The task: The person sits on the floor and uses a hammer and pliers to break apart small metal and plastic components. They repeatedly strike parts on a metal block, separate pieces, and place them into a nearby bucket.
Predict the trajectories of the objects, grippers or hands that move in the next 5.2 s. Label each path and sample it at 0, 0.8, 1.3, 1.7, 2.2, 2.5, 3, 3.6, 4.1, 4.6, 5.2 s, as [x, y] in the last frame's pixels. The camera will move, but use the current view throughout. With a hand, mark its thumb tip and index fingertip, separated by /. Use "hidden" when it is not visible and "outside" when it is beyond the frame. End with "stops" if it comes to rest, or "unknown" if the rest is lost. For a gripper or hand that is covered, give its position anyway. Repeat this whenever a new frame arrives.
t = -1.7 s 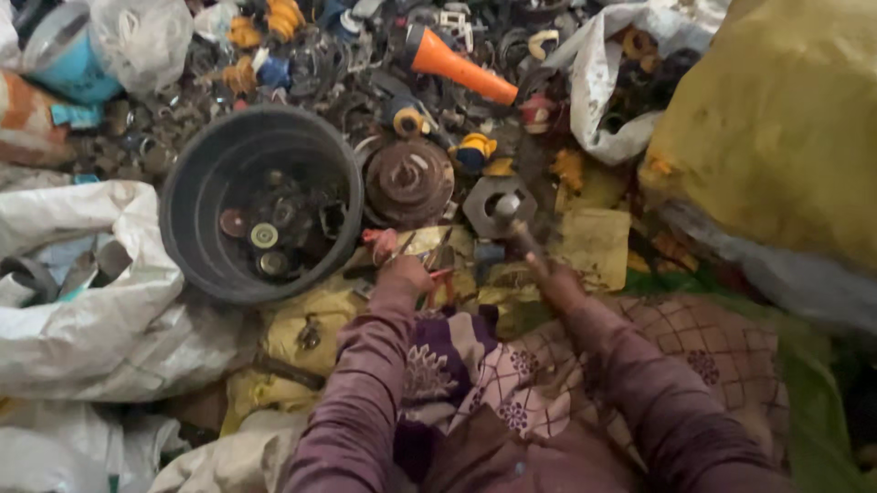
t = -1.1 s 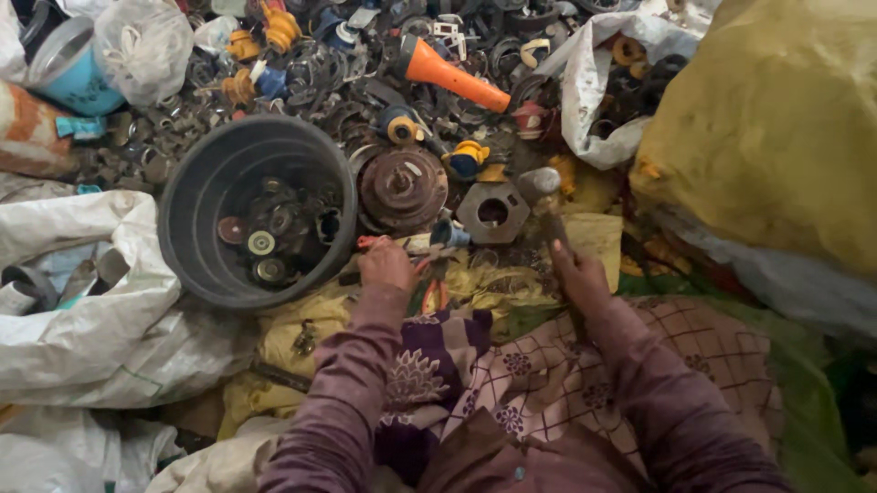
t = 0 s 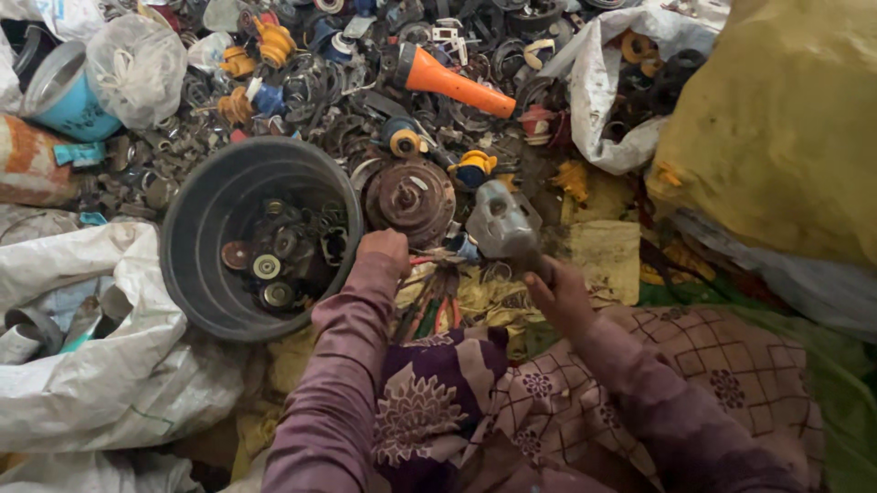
hammer with wooden handle: [528, 260] [609, 298] [618, 388] [618, 388] [618, 388] [618, 388] [618, 388] [594, 328] [593, 327] [512, 268] [513, 244]
long metal pliers with red grips: [425, 256] [418, 291] [479, 357] [528, 379] [526, 380] [518, 378] [470, 323] [456, 283] [464, 289] [468, 292] [474, 298]
blue plastic fitting: [465, 248] [460, 253] [558, 290] [591, 304] [594, 337] [595, 355] [486, 280] [461, 240] [463, 247] [466, 248] [469, 252]
left hand: [400, 267]/[394, 256] [417, 316]/[386, 296] [512, 400]/[476, 385] [533, 458]/[533, 423] [521, 468]/[545, 427] [515, 447]/[533, 428] [506, 367]/[494, 356] [491, 307]/[478, 305] [490, 309]/[480, 314] [494, 313]/[479, 304] [501, 326]/[486, 315]
right hand: [525, 277]/[533, 284] [596, 319]/[607, 328] [592, 313]/[573, 273] [631, 282]/[597, 283] [618, 310]/[585, 287] [610, 339]/[576, 302] [594, 289]/[606, 286] [578, 292]/[575, 310] [582, 302]/[582, 311] [525, 290]/[534, 244] [526, 278]/[541, 236]

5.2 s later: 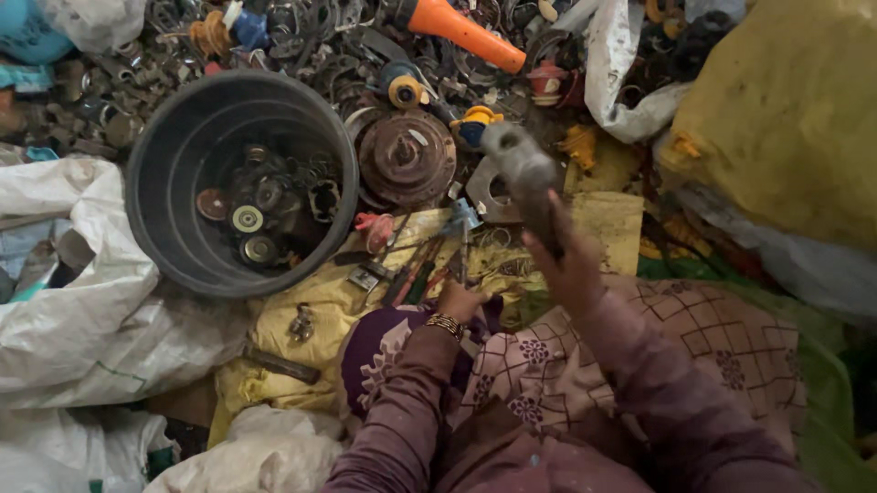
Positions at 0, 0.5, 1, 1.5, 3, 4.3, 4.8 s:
hammer with wooden handle: [539, 205] [578, 228] [637, 315] [592, 323] stops
long metal pliers with red grips: [462, 264] [455, 253] [437, 258] outside [454, 434] stops
blue plastic fitting: [463, 216] [458, 206] [457, 199] outside hidden hidden hidden
small shiny metal insert: hidden hidden hidden hidden hidden [435, 366] [508, 427]
left hand: [492, 293]/[476, 281] [493, 279]/[479, 247] [466, 300]/[459, 285] outside [295, 322]/[282, 320] [421, 379]/[427, 354] [495, 438]/[500, 410]
right hand: [528, 245]/[549, 202] [569, 234]/[574, 212] [599, 258]/[602, 260] [609, 263]/[614, 260] [618, 280]/[618, 275] [630, 273]/[630, 279] [630, 269]/[623, 278]

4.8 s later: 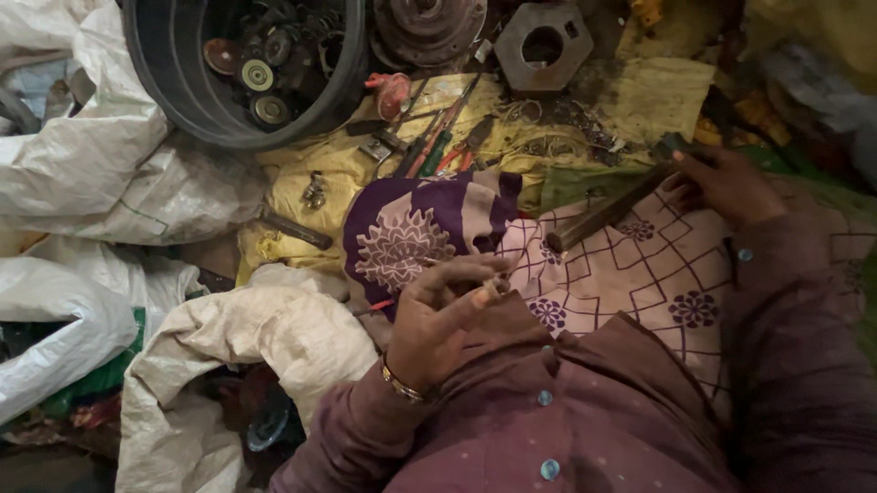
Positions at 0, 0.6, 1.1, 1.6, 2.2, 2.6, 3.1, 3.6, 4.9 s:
small shiny metal insert: [495, 288] [503, 294] [491, 287] [484, 306] [426, 259] hidden hidden hidden hidden
left hand: [479, 296]/[489, 271] [494, 314]/[495, 258] [488, 307]/[487, 267] [499, 321]/[477, 272] [428, 262]/[404, 243] [315, 199]/[307, 197] [388, 162]/[383, 161] [451, 165]/[444, 164] [451, 158]/[446, 158]
right hand: [677, 154]/[668, 167] [678, 154]/[669, 160] [678, 153]/[672, 164] [682, 155]/[674, 162] [684, 154]/[680, 159] [679, 156]/[680, 164] [621, 163]/[630, 150] [561, 148]/[580, 134] [495, 54]/[498, 32]

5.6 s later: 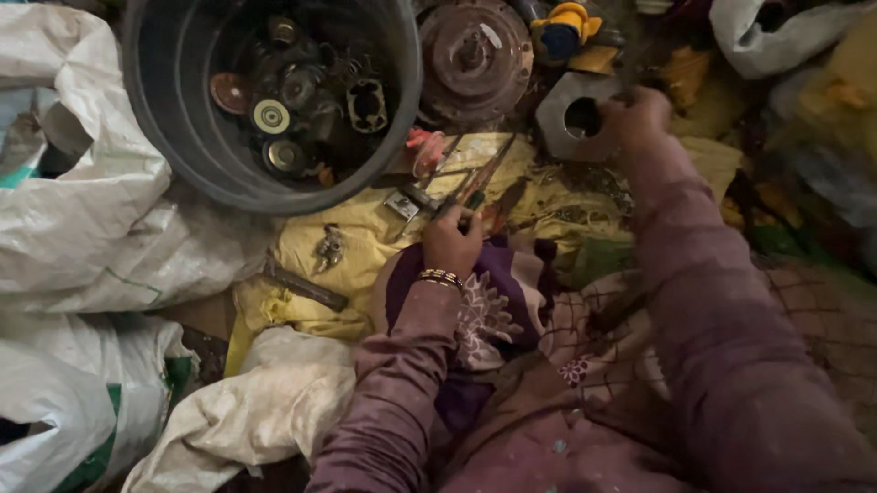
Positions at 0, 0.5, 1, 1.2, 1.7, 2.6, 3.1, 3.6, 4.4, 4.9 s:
small whitish plastic piece: [560, 128] [589, 137] hidden hidden hidden hidden hidden hidden hidden hidden
bunch of small metal springs and scraps: hidden hidden [626, 203] [626, 203] [626, 203] [664, 188] [642, 195] [690, 163] [680, 195] [690, 200]
left hand: [478, 214]/[472, 215] [474, 214]/[467, 215] [472, 210]/[465, 211] [470, 212]/[463, 213] [464, 214]/[454, 214] stops
right hand: [595, 106]/[607, 102] [601, 136]/[618, 129] unknown

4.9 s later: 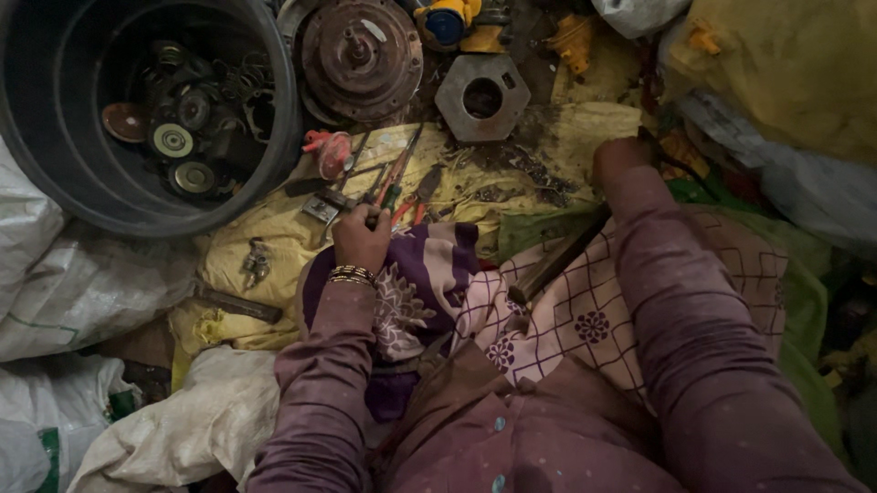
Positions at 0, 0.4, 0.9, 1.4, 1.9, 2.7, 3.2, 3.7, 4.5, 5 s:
bunch of small metal springs and scraps: [598, 164] [553, 178] [575, 166] [572, 161] [553, 162] [555, 153] [550, 156] [574, 151] [560, 174] [570, 158]
right hand: [597, 181]/[603, 177] [561, 193]/[558, 185] [570, 173]/[571, 168] [578, 164]/[585, 170] [550, 169]/[556, 162] [553, 160]/[552, 145] [546, 156]/[549, 151] [575, 136]/[573, 146] [556, 177]/[563, 170] [560, 150]/[564, 154]

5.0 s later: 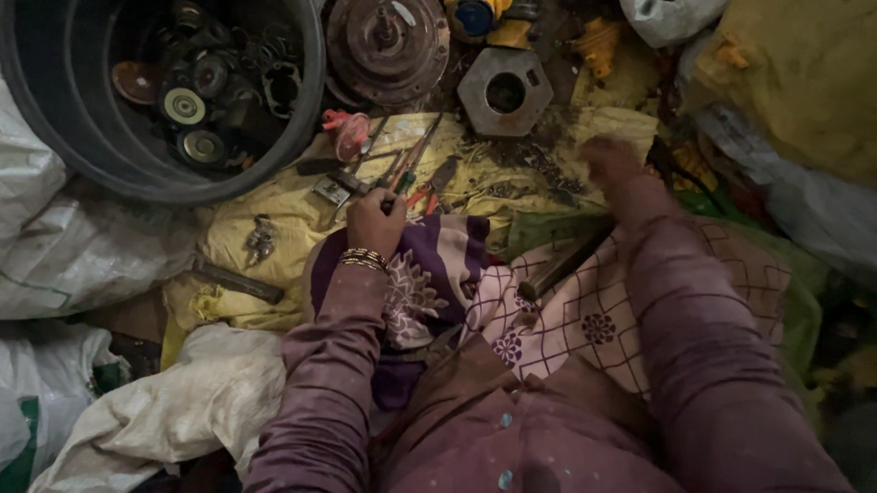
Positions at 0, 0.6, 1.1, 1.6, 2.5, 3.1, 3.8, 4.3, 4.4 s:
bunch of small metal springs and scraps: [589, 159] [585, 179] [589, 171] [581, 173] [555, 167] hidden hidden hidden hidden
left hand: [403, 196]/[394, 200] [402, 196]/[393, 200] [403, 196]/[394, 200] [403, 196]/[394, 200] [411, 190]/[410, 189] [418, 195]/[408, 193] [389, 219]/[382, 227] [396, 219]/[389, 235] [396, 220]/[391, 234]
right hand: [572, 153]/[575, 158] [590, 191]/[593, 190] [587, 177]/[588, 171] [583, 177]/[579, 171] [567, 132]/[554, 143] [512, 205]/[511, 172] [515, 102]/[554, 63] [544, 32]/[550, 33] [554, 17]/[560, 18]

